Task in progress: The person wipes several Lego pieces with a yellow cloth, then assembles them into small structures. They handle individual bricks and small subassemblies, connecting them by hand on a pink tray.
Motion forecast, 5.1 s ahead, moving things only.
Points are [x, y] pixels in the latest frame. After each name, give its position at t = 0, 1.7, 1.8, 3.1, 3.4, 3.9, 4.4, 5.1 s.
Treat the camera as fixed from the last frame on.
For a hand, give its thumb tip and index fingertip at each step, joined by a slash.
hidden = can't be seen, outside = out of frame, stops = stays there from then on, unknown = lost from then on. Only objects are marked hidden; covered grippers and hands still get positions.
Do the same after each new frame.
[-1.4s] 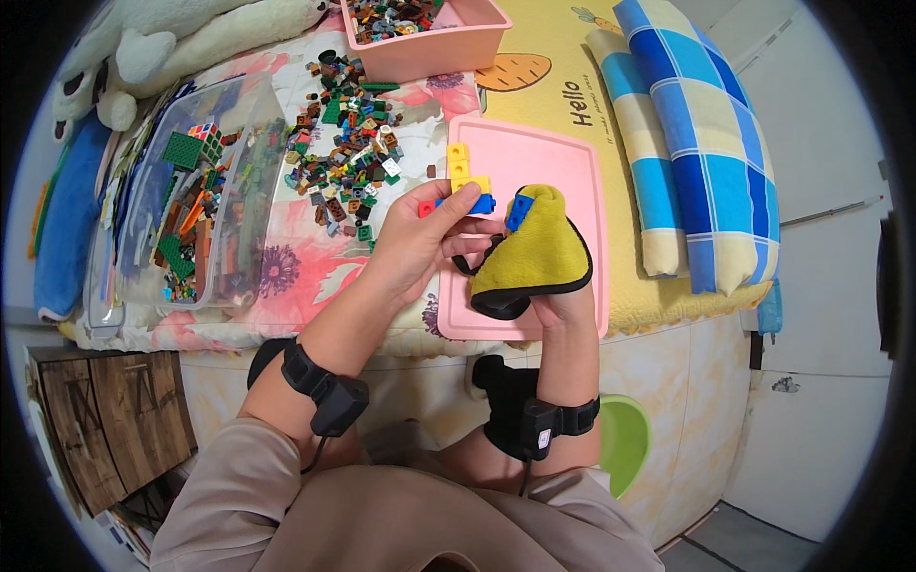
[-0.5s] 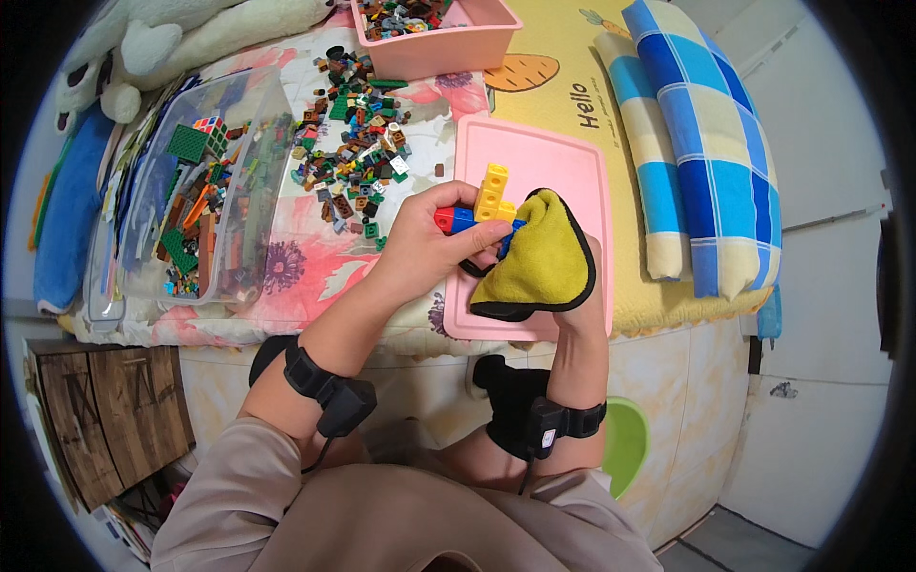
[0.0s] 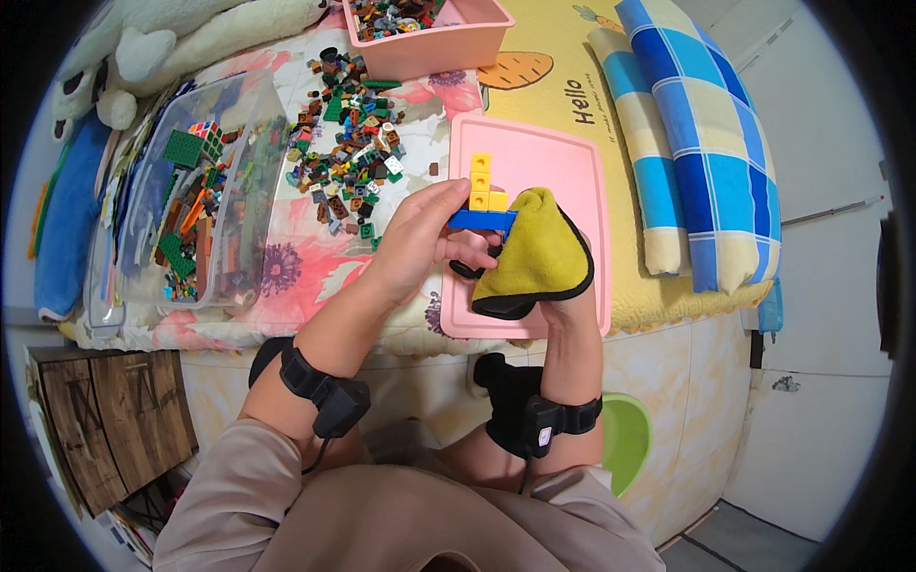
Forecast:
yellow, blue and red Lego assembly: [482, 204] [453, 206] [453, 206] [454, 216] [453, 219] [462, 222] [462, 229] [458, 222]
small blue Lego brick: [508, 223] [509, 207] [509, 207] [516, 212] [510, 212] [527, 218] [515, 215] [511, 208]
left hand: [460, 180]/[490, 198] [493, 211]/[487, 192] [492, 211]/[485, 191] [500, 225]/[495, 195] [499, 225]/[494, 193] [503, 239]/[502, 205] [499, 241]/[499, 213] [463, 197]/[492, 202]
right hand: [518, 227]/[512, 205] [487, 225]/[501, 195] [490, 226]/[506, 197] [520, 204]/[498, 192] [526, 205]/[504, 197] [497, 219]/[506, 209] [487, 233]/[502, 210] [537, 206]/[506, 200]

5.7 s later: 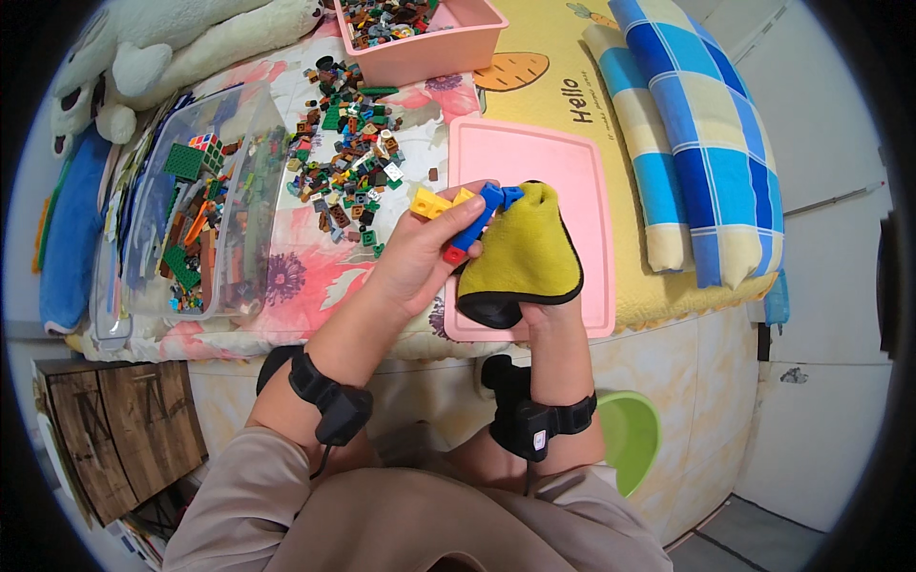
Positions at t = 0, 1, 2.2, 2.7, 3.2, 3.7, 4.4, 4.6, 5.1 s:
yellow cloth with black trim: [525, 256] [516, 264] [531, 271] [534, 257] [524, 267] [540, 250] [506, 254] [480, 260] [534, 255]
yellow, blue and red Lego assembly: [461, 214] [448, 221] [455, 203] [465, 197] [480, 199] [490, 219] [474, 187] [445, 180] [454, 194]
small blue Lego brick: [511, 196] [483, 236] [490, 230] [495, 227] [500, 232] [494, 253] [457, 226] [446, 218] [460, 233]
left hand: [470, 198]/[484, 186] [481, 229]/[481, 226] [475, 222]/[474, 197] [482, 214]/[478, 203] [469, 192]/[476, 168] [492, 235]/[489, 207] [462, 189]/[491, 171] [432, 172]/[475, 159] [391, 157]/[485, 149]
right hand: [526, 206]/[506, 197] [519, 223]/[509, 196] [562, 221]/[535, 196] [492, 262]/[513, 219] [501, 220]/[480, 210] [517, 216]/[526, 184] [475, 239]/[489, 189] [463, 251]/[497, 184] [472, 242]/[512, 186]

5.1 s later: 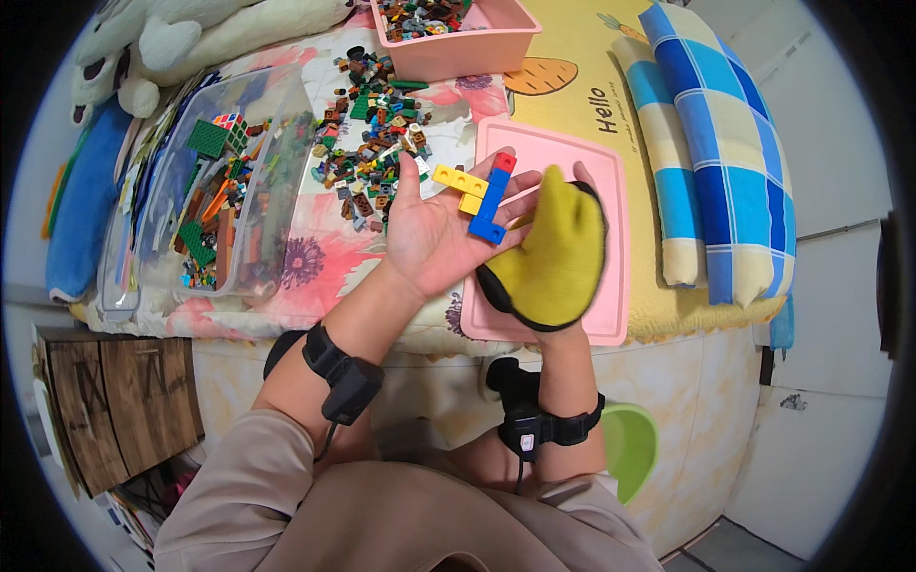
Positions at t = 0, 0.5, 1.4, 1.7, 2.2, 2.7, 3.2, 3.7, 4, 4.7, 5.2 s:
yellow cloth with black trim: [555, 257] [550, 276] [594, 247] [564, 240] [594, 237] [528, 236] [529, 231] [529, 232] [549, 227] [588, 219] [594, 215]
yellow, blue and red Lego assembly: [482, 192] [472, 187] [283, 183] [240, 186] stops
small blue Lego brick: [487, 230] [480, 225] [271, 197] [228, 194] stops
left hand: [422, 149]/[515, 150] [428, 140]/[501, 148] [263, 144]/[234, 118] [412, 165]/[402, 144] [410, 143]/[405, 132] [491, 190]/[507, 177] [492, 198]/[501, 177] [495, 204]/[494, 188] [475, 191]/[471, 172] [332, 142]/[321, 117] [407, 159]/[406, 147]
right hand: [495, 240]/[539, 189] [528, 256]/[541, 205] [659, 240]/[627, 193] [600, 222]/[615, 205] [620, 226]/[597, 190] [500, 223]/[515, 197] [507, 204]/[516, 183] [524, 199]/[523, 190] [601, 202]/[553, 174] [654, 201]/[597, 168] [659, 205]/[609, 169]

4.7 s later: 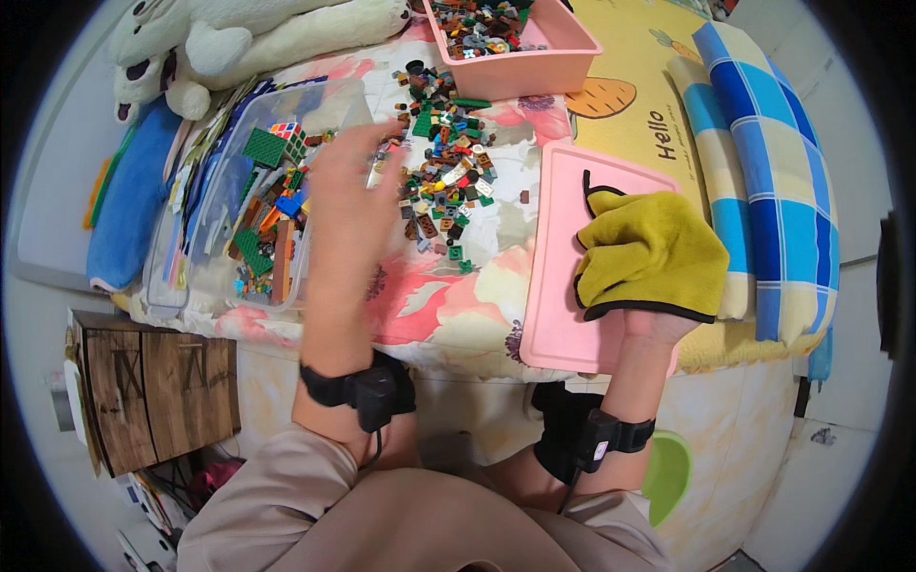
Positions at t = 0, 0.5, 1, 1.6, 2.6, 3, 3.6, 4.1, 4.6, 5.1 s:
yellow cloth with black trim: [651, 256] [655, 250] [615, 250] [609, 257] [600, 269] [631, 276] [641, 285] [651, 292] [630, 292] [628, 287]
small round black Lego piece: hidden [469, 175] [547, 199] [574, 236] hidden hidden [634, 268] [640, 272] [629, 262] [619, 252]
left hand: [399, 163]/[387, 137] [470, 180]/[470, 167] [534, 203]/[547, 191] [555, 231]/[572, 234] [585, 243]/[580, 252] [605, 258]/[602, 246] [617, 282]/[619, 260] [618, 284]/[628, 264] [597, 269]/[607, 243] [594, 266]/[605, 247]
right hand: [714, 241]/[662, 205] [718, 242]/[673, 205] [599, 230]/[603, 205] [570, 249]/[589, 217] [579, 264]/[605, 241] [611, 262]/[631, 230] [638, 249]/[624, 244] [661, 269]/[651, 246] [592, 267]/[607, 237] [608, 266]/[612, 242]

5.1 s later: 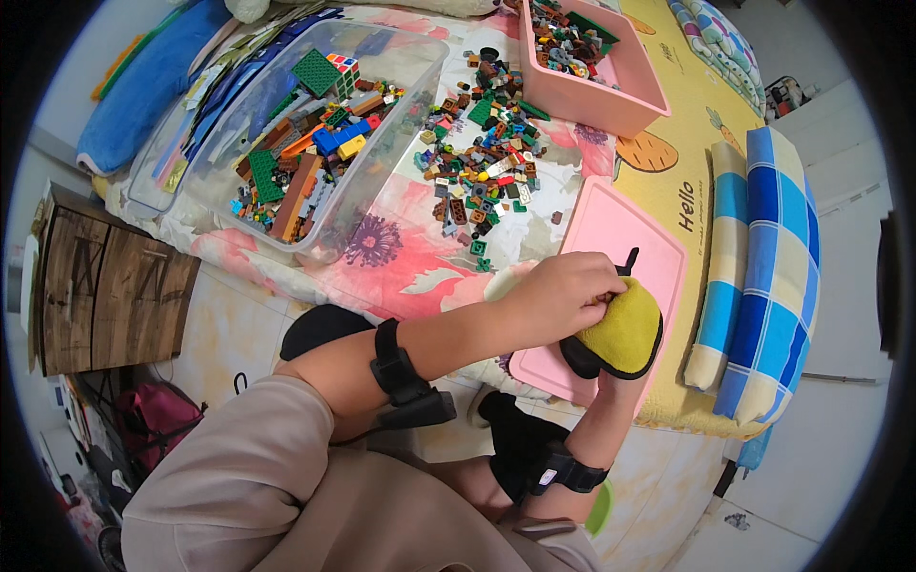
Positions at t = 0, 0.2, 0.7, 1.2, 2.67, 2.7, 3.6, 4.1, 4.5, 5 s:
yellow cloth with black trim: [623, 332] [626, 331] [622, 322] [625, 321] [619, 310] [619, 309] [618, 315] [620, 319] [613, 315] [620, 324]
small white Lego piece: hidden hidden hidden hidden [600, 261] [601, 263] [609, 273] [613, 288] [616, 287] [621, 286]
left hand: [606, 304]/[621, 291] [612, 303]/[625, 288] [461, 116]/[460, 95] [506, 149]/[522, 134] [584, 259]/[590, 255] [586, 262]/[591, 257] [593, 285]/[603, 281] [603, 296]/[616, 277] [602, 290]/[624, 272] [609, 294]/[632, 273]
right hand: [612, 307]/[620, 286] [632, 307]/[630, 289] [641, 297]/[632, 274] [648, 291]/[640, 278] [606, 293]/[623, 265] [604, 292]/[622, 265] [623, 288]/[622, 259] [627, 294]/[623, 274] [615, 290]/[615, 269] [635, 297]/[633, 276]

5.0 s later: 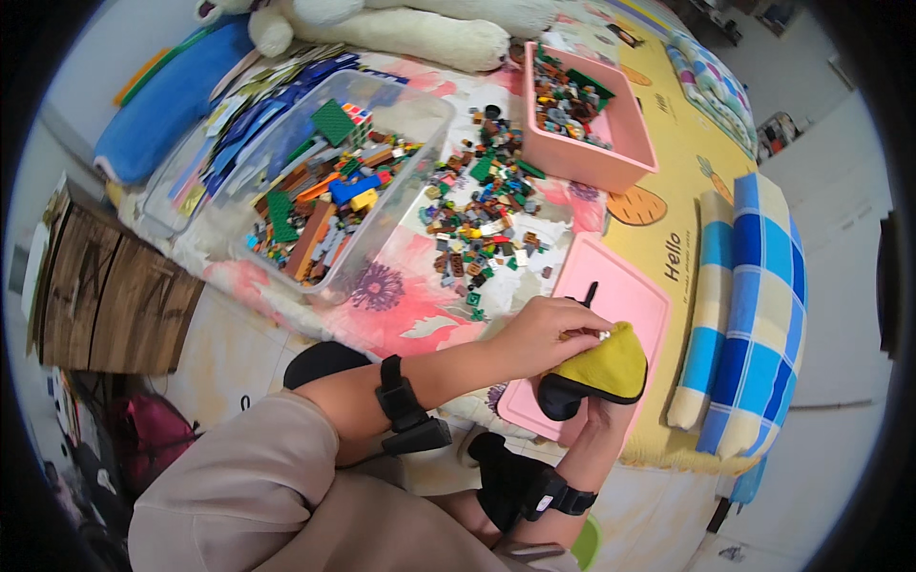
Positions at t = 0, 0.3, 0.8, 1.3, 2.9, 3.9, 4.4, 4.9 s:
yellow cloth with black trim: [604, 369] [606, 368] [593, 353] [596, 353] [602, 355] [606, 355] stops
left hand: [591, 341]/[613, 323] [587, 341]/[614, 327] [551, 250]/[562, 235] [359, 139]/[361, 115] [461, 207]/[453, 199] [597, 333]/[609, 323] [592, 335]/[610, 319] [618, 320]/[614, 303]
right hand: [618, 344]/[618, 325] [618, 341]/[617, 324] [633, 321]/[602, 315] [638, 323]/[602, 321] [641, 330]/[618, 317] [602, 321]/[611, 300] [606, 335]/[618, 317] [592, 326]/[614, 306]

